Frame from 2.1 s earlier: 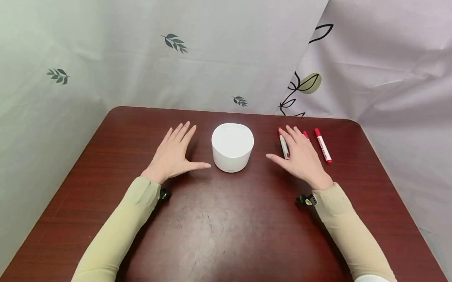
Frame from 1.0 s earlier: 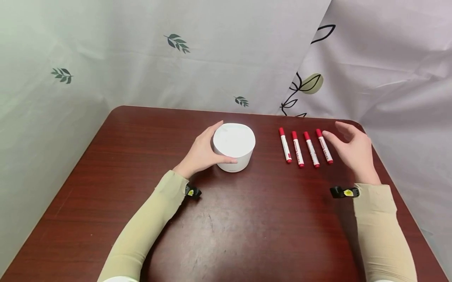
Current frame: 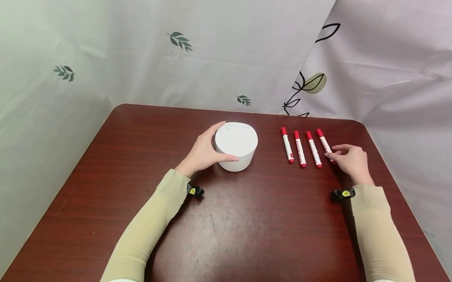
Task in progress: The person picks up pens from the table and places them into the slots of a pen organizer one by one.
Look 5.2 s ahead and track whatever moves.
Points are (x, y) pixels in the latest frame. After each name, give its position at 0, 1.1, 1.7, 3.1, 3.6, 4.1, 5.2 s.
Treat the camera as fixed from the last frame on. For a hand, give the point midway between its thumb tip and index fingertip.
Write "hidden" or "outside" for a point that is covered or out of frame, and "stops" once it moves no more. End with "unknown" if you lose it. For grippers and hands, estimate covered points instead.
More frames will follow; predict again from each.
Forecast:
red-capped white marker: (325, 145) (319, 126) (303, 133) (258, 129) (255, 136) (253, 136) (239, 121)
right hand: (330, 152) (328, 132) (312, 129) (258, 119) (253, 131) (254, 128) (295, 129)

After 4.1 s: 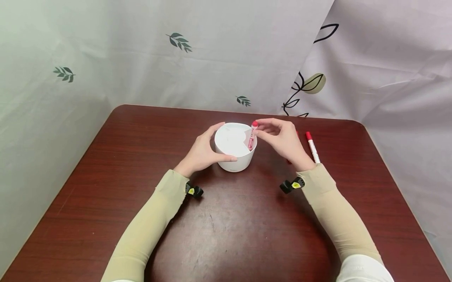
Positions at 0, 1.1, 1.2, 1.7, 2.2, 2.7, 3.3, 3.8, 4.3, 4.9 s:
red-capped white marker: (252, 136) (238, 122) stops
red-capped white marker: (313, 149) (313, 149) (313, 149) (313, 149) (313, 149) (313, 149) (310, 149) (309, 148) (309, 144) (317, 132)
right hand: (253, 128) (294, 129) (299, 129) (322, 131) (329, 135) (320, 145) (315, 152) (314, 153) (318, 149) (326, 137)

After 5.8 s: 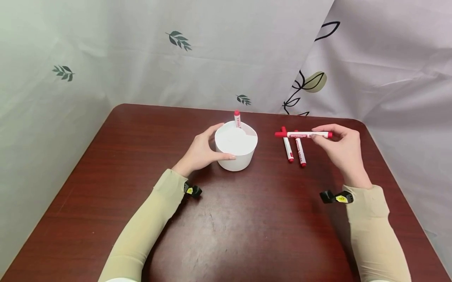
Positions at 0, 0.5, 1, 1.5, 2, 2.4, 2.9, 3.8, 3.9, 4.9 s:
red-capped white marker: (304, 135) (298, 128) (285, 122) (266, 129) (253, 142) (253, 142) (254, 138) (240, 121) stops
right hand: (314, 132) (310, 124) (295, 116) (269, 122) (253, 137) (251, 139) (257, 137) (297, 131) (300, 131) (303, 149)

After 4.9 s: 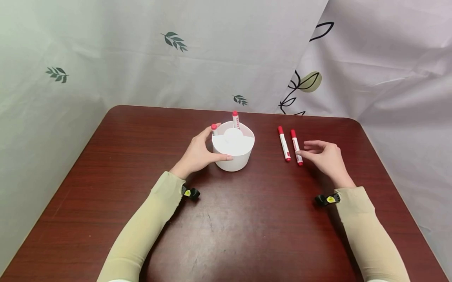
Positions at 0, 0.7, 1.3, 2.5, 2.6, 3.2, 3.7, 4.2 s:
red-capped white marker: (297, 147) (296, 146) (297, 143) (291, 140) (290, 139) (286, 127) (273, 122) (257, 137)
right hand: (300, 148) (298, 153) (302, 150) (300, 140) (300, 137) (299, 122) (282, 116) (264, 129)

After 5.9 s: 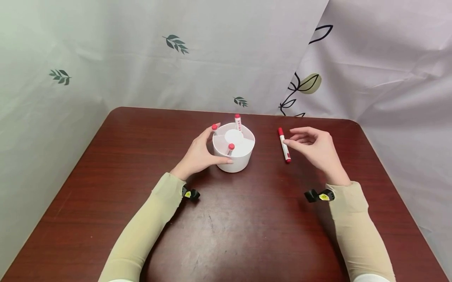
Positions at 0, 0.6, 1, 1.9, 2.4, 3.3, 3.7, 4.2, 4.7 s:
red-capped white marker: (284, 145) (284, 145) (284, 145) (282, 141) (286, 136) (298, 117) (289, 119) (270, 130) (259, 140)
right hand: (286, 137) (291, 135) (289, 146) (281, 151) (290, 140) (306, 115) (292, 116) (269, 128) (256, 136)

